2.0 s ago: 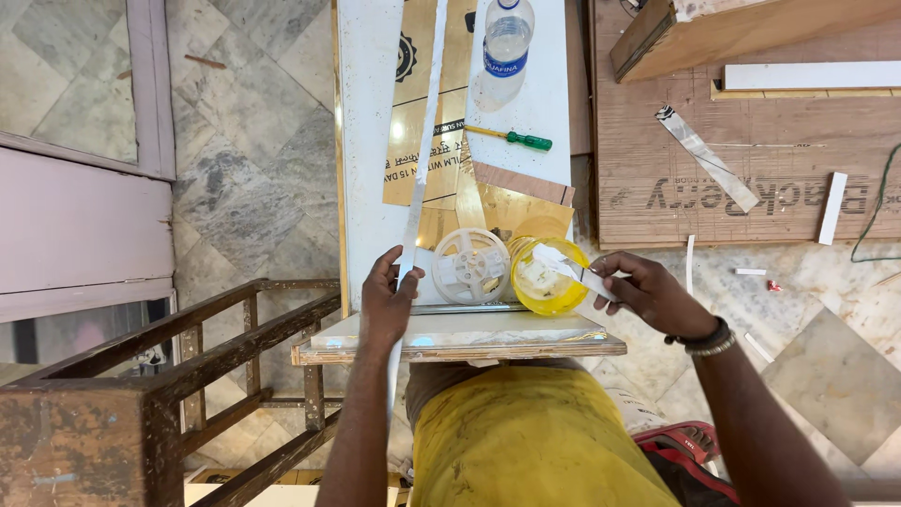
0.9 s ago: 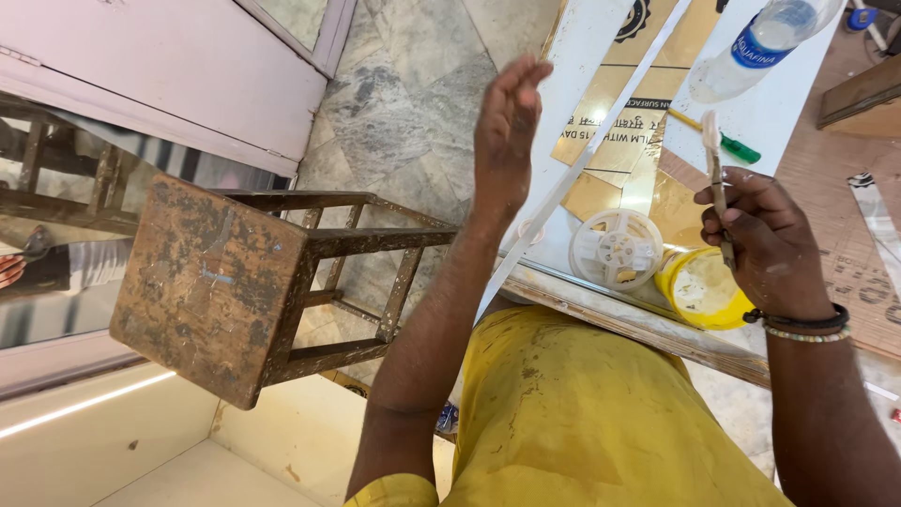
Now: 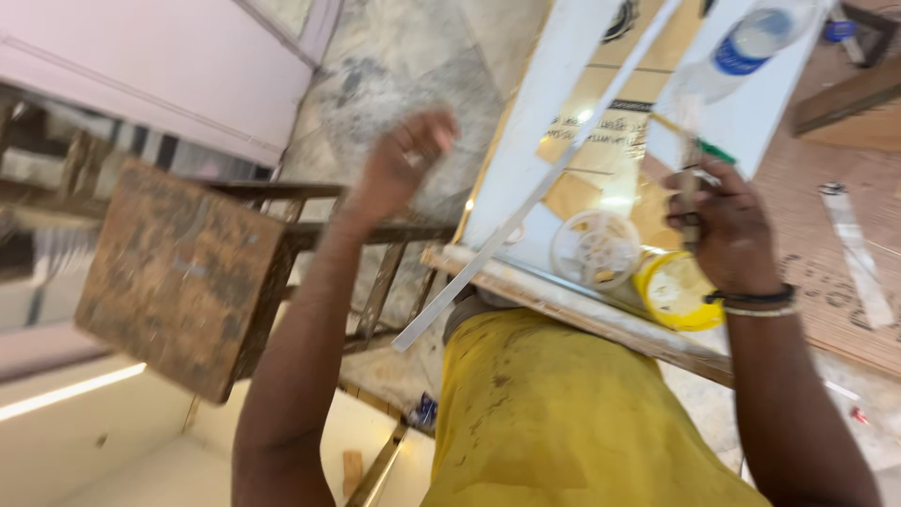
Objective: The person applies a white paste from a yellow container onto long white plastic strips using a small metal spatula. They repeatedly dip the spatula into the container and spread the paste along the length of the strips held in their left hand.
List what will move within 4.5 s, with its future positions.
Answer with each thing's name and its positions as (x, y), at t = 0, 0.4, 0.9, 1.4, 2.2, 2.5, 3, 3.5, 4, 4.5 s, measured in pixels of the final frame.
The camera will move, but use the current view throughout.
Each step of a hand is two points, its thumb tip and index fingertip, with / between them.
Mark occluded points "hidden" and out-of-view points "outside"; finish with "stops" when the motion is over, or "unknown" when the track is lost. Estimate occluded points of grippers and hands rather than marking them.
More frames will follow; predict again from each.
long white plastic strip: (577, 144) (585, 158) (630, 107) (656, 100) (646, 127) (641, 135) (632, 149) (639, 140) (648, 134) (648, 120)
small metal spatula: (690, 169) (669, 187) (668, 128) (663, 94) (654, 131) (650, 141) (655, 156) (738, 69) (664, 94) (648, 94)
left hand: (448, 146)/(457, 132) (535, 191)/(540, 204) (566, 157)/(590, 157) (585, 170)/(612, 163) (594, 178)/(621, 164) (592, 183)/(619, 169) (590, 182)/(617, 168) (584, 184)/(609, 170) (602, 174)/(626, 162) (596, 168)/(618, 156)
right hand: (699, 196)/(695, 164) (677, 217)/(674, 189) (674, 151)/(672, 123) (667, 135)/(665, 110) (661, 165)/(657, 151) (667, 178)/(661, 163) (672, 198)/(667, 178) (764, 111)/(749, 90) (698, 106)/(678, 102) (678, 121)/(656, 109)

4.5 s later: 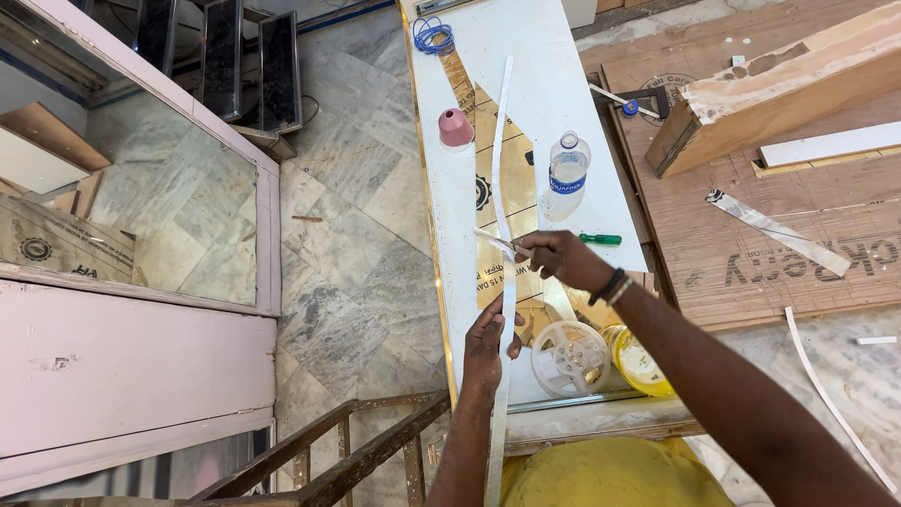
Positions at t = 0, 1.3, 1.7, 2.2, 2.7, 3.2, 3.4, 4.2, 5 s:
long white plastic strip: (508, 268) (511, 269) (510, 267) (501, 270) (507, 270) (499, 277) (499, 272) (492, 294) (517, 296)
small metal spatula: (503, 245) (519, 245) (512, 263) (519, 273) (545, 267) (516, 275) (510, 283) (541, 326) (533, 264)
left hand: (498, 315)/(511, 294) (502, 301)/(512, 281) (499, 300)/(511, 284) (492, 291)/(500, 275) (500, 344)/(510, 332) (501, 361)/(514, 341) (503, 357)/(517, 337) (484, 349)/(496, 337) (517, 383)/(522, 353)
right hand: (533, 251)/(514, 250) (552, 250)/(533, 247) (545, 275)/(527, 262) (547, 298)/(527, 276) (575, 286)/(555, 273) (544, 279)/(529, 279) (545, 284)/(526, 285) (581, 347)/(559, 331) (561, 268)/(544, 271)

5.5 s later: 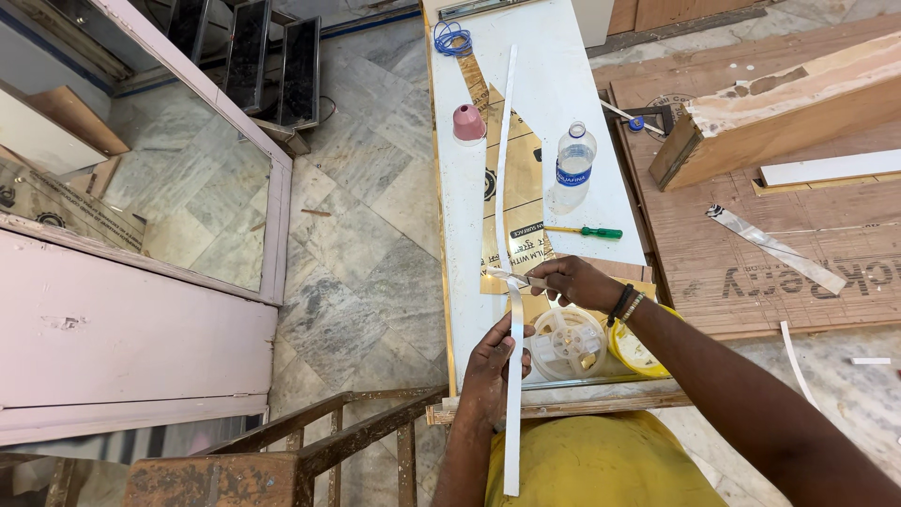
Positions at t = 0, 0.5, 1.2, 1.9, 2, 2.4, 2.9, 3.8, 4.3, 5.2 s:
long white plastic strip: (504, 256) (516, 257) (514, 255) (515, 259) (515, 260) (522, 259) (513, 262) (496, 252) (492, 251) (508, 255)
small metal spatula: (517, 277) (523, 289) (538, 313) (540, 315) (540, 315) (547, 293) (568, 331) (537, 295) (539, 309) (550, 360)
left hand: (511, 336)/(517, 314) (505, 335)/(510, 312) (505, 336)/(507, 311) (502, 337)/(508, 312) (503, 336)/(508, 312) (519, 341)/(522, 315) (519, 344)/(520, 317) (527, 356)/(526, 324) (524, 359)/(526, 328) (516, 353)/(517, 323)
right hand: (546, 279)/(530, 279) (551, 310)/(534, 299) (568, 336)/(550, 320) (567, 339)/(549, 321) (567, 340)/(549, 322) (561, 313)/(544, 293) (599, 353)/(579, 335) (561, 294)/(543, 294) (575, 316)/(552, 310) (591, 376)/(566, 357)

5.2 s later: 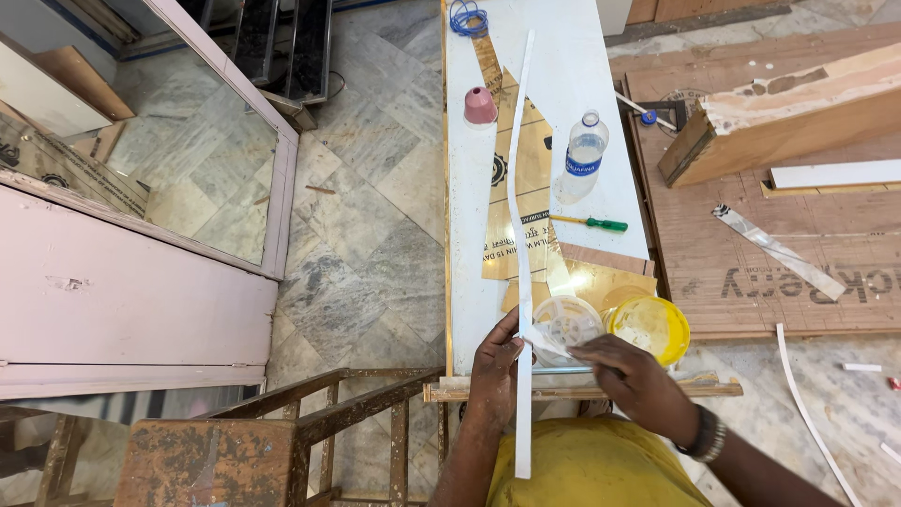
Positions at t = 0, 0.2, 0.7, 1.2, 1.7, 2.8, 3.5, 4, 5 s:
long white plastic strip: (520, 242) (529, 243) (529, 241) (542, 241) (534, 247) (540, 254) (541, 290) (530, 290) (535, 265)
small metal spatula: (556, 349) (588, 309) (550, 318) (553, 326) (581, 367) (568, 302) (674, 340) (671, 335) (665, 326)
yellow paste container: (648, 331) (648, 331) (648, 331) (648, 331) (648, 331) (648, 331) (648, 331) (634, 348) (666, 319)
left hand: (521, 340)/(524, 311) (530, 347)/(532, 319) (541, 353)/(540, 327) (549, 355)/(546, 330) (539, 356)/(537, 329) (518, 338)/(521, 324) (537, 301)/(557, 303) (524, 299)/(545, 303) (526, 290)/(548, 293)
right hand: (596, 367)/(572, 347) (606, 329)/(592, 317) (582, 327)/(569, 319) (579, 333)/(564, 321) (605, 381)/(593, 369) (562, 340)/(568, 320) (700, 351)/(696, 353) (631, 351)/(633, 352) (664, 339)/(664, 341)

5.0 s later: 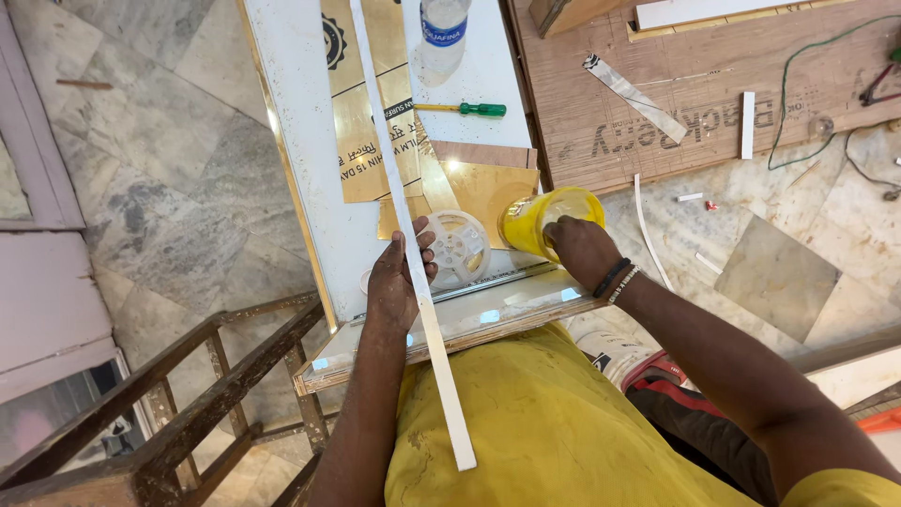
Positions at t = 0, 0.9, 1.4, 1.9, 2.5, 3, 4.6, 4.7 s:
long white plastic strip: (397, 194) (398, 193) (399, 200) (398, 191) (400, 179) (387, 170) (410, 200) (423, 197)
small metal spatula: (552, 225) (498, 262) (444, 300) (488, 299) (431, 288) (473, 348) (469, 314) (458, 306)
left hand: (392, 234)/(422, 223) (397, 230)/(425, 215) (394, 221)/(420, 212) (396, 220)/(422, 213) (398, 219)/(423, 211) (390, 217)/(420, 209) (412, 272)/(430, 259) (432, 290)/(435, 275)
right hand: (552, 241)/(552, 242) (527, 272)/(518, 270) (479, 323)/(461, 304) (529, 317)/(509, 301) (481, 292)/(453, 283) (515, 359)/(499, 347) (498, 329)/(483, 315) (491, 321)/(474, 302)

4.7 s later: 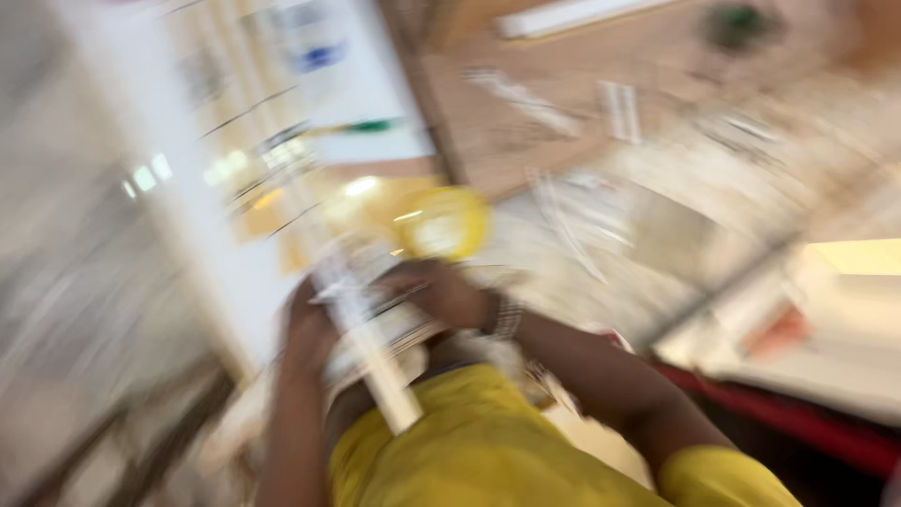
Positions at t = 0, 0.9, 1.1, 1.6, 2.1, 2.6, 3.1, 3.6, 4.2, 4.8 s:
long white plastic strip: (307, 211) (266, 188) (262, 189) (270, 212) (257, 205) (233, 170) (223, 201) (214, 221) (217, 218) (207, 221)
small metal spatula: (359, 292) (432, 385) (456, 368) (388, 356) (422, 396) (478, 347) (385, 351) (379, 399) (369, 326) (365, 367)
left hand: (348, 295)/(347, 281) (330, 264)/(351, 251) (328, 263)/(351, 250) (318, 266)/(339, 251) (317, 264)/(337, 251) (321, 258)/(343, 248) (337, 307)/(358, 287) (323, 312)/(345, 292) (319, 300)/(343, 283) (309, 287)/(332, 270)
right hand: (396, 294)/(373, 282) (472, 397)/(454, 385) (495, 371)/(468, 366) (432, 351)/(420, 346) (468, 392)/(439, 387) (519, 383)/(500, 359) (407, 365)/(390, 351) (420, 415)/(400, 401) (411, 332)/(385, 318) (411, 364)/(390, 354)

